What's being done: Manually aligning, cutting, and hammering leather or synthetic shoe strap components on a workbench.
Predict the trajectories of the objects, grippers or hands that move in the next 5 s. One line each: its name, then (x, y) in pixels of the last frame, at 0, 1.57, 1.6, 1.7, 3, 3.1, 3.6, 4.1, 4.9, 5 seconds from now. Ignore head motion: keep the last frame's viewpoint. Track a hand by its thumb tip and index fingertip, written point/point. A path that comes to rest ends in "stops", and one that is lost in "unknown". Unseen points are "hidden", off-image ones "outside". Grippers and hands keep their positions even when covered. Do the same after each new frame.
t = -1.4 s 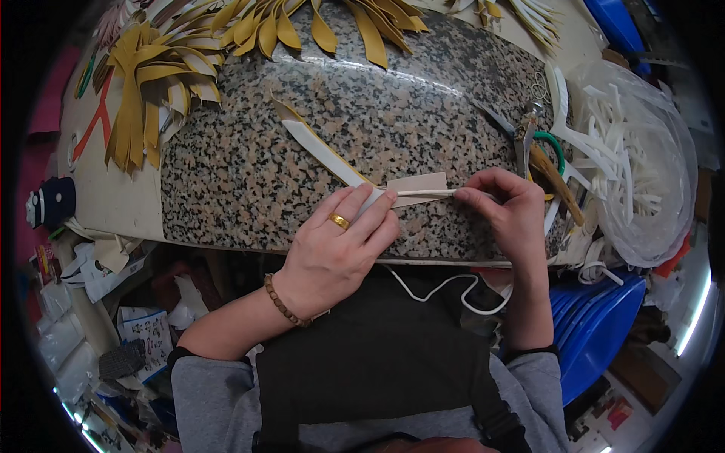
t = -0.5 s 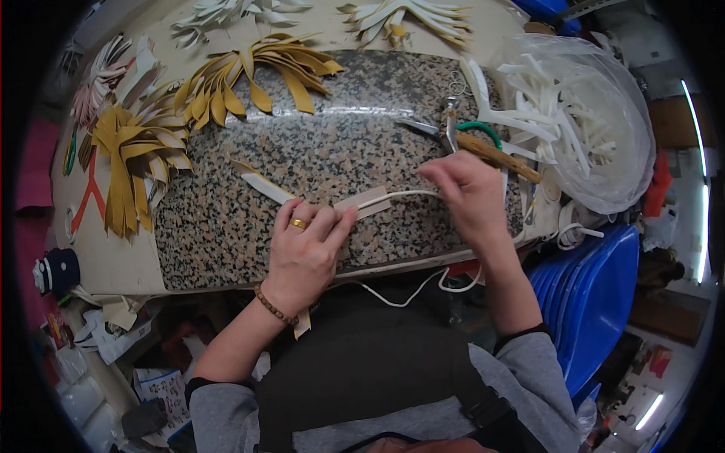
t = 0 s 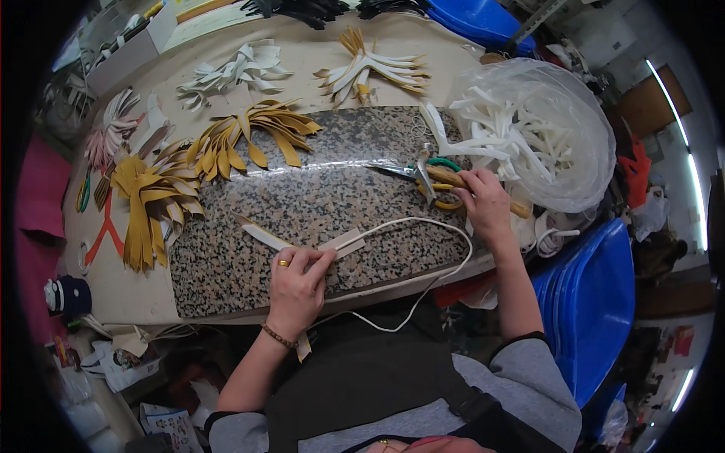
Y-shaped yellow and white shoe strap: (322, 250) (327, 256) (327, 257) (326, 256) (326, 259) (326, 262) (325, 264) (316, 275) stops
scissors with yellow and green handles: (420, 176) (406, 290) (402, 288) (396, 282) (376, 152) stops
wooden-handled hammer: (455, 180) (493, 215) stops
left hand: (319, 272)/(333, 252) (323, 271)/(324, 256) (322, 272)/(324, 257) (322, 274)/(323, 258) (319, 263)/(319, 249) (318, 262)/(317, 251) (322, 258)/(317, 245) (321, 273)/(317, 258) stops
right hand: (458, 193)/(462, 176) (397, 330)/(414, 315) (391, 326)/(410, 313) (383, 317)/(405, 308) (389, 187)/(392, 165) (382, 231)/(378, 217) (351, 268)/(339, 260) (341, 265)/(343, 257) stops

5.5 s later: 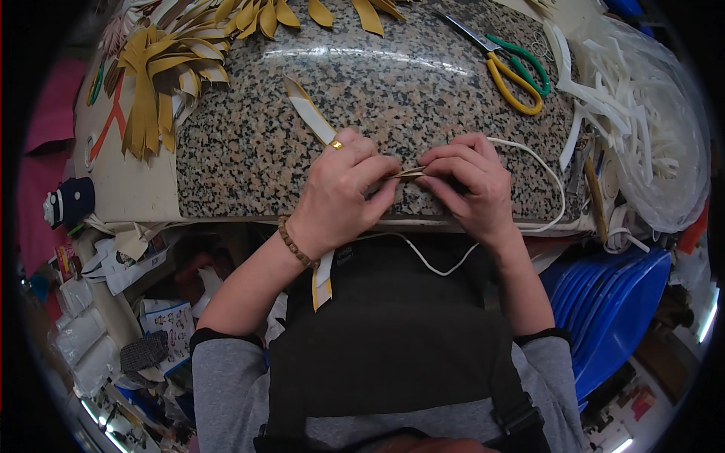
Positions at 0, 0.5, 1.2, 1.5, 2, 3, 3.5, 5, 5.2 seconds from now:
Y-shaped yellow and white shoe strap: (394, 177) (410, 173) (413, 172) (423, 172) (382, 177) (400, 174) (403, 174) (393, 156) (395, 159)
wooden-handled hammer: (595, 189) (595, 189) (595, 189) (595, 189) (595, 189) (595, 189) (595, 189) (639, 191) (646, 203)
left hand: (382, 180)/(391, 168) (402, 176)/(404, 168) (414, 174)/(418, 165) (417, 174)/(419, 168) (380, 180)/(384, 170) (387, 180)/(390, 171) (388, 181)/(394, 166) (334, 165)/(347, 135) (378, 167)/(378, 141)
right hand: (427, 181)/(433, 171) (437, 176)/(443, 166) (438, 179)/(446, 167) (438, 178)/(451, 156) (443, 179)/(449, 162) (443, 174)/(448, 158) (447, 179)/(449, 162) (627, 190)/(627, 180) (631, 210)/(630, 189)

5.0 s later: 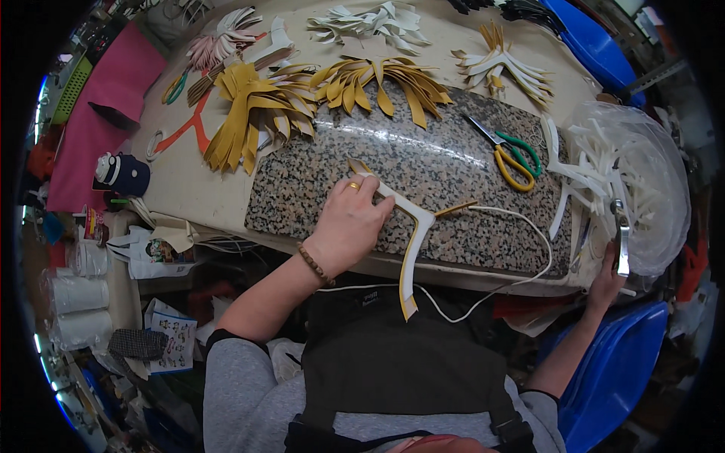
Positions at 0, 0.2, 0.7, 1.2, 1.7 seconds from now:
wooden-handled hammer: (621, 243) (621, 245) (506, 224) (497, 212) (494, 222)
left hand: (379, 218)/(393, 197) (412, 224)/(415, 204) (423, 233)/(428, 211) (424, 238)/(429, 218) (425, 238)/(428, 218)
right hand: (610, 245)/(612, 239) (609, 255)/(608, 240) (480, 224)/(484, 213) (467, 217)/(469, 202) (467, 227)/(464, 205)

